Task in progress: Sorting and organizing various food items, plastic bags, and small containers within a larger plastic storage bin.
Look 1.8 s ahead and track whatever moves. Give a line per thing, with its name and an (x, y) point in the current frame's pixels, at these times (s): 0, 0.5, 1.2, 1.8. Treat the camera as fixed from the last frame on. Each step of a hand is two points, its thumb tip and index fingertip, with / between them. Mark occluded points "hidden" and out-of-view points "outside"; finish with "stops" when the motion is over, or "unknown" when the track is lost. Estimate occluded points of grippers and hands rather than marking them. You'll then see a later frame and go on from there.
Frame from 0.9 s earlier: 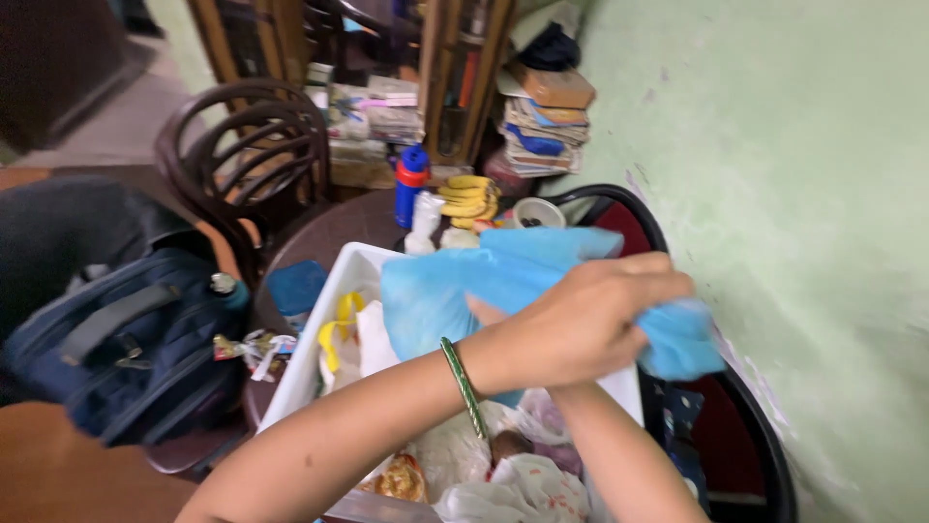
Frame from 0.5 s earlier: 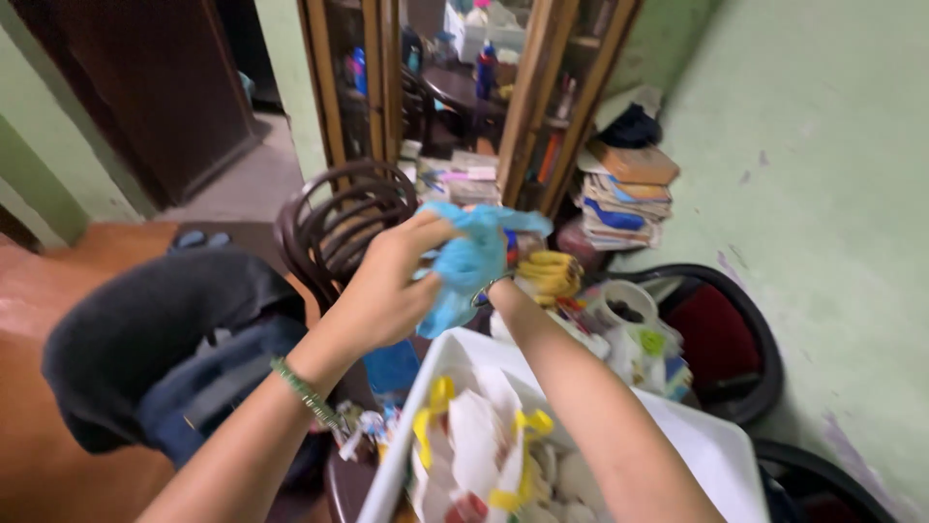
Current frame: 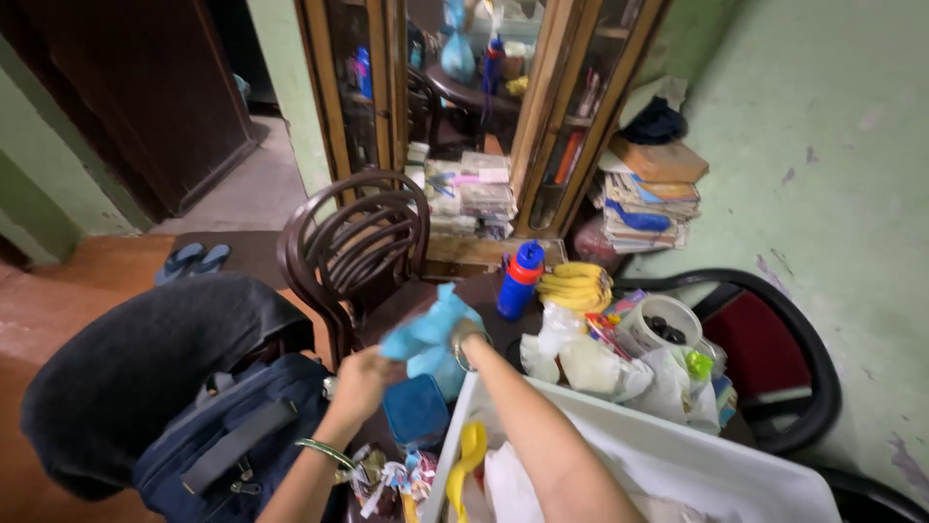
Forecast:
left hand: (386, 360)/(394, 350) (427, 506)/(389, 458) outside outside
right hand: (428, 323)/(432, 300) (539, 453)/(547, 401) outside/(570, 522) outside

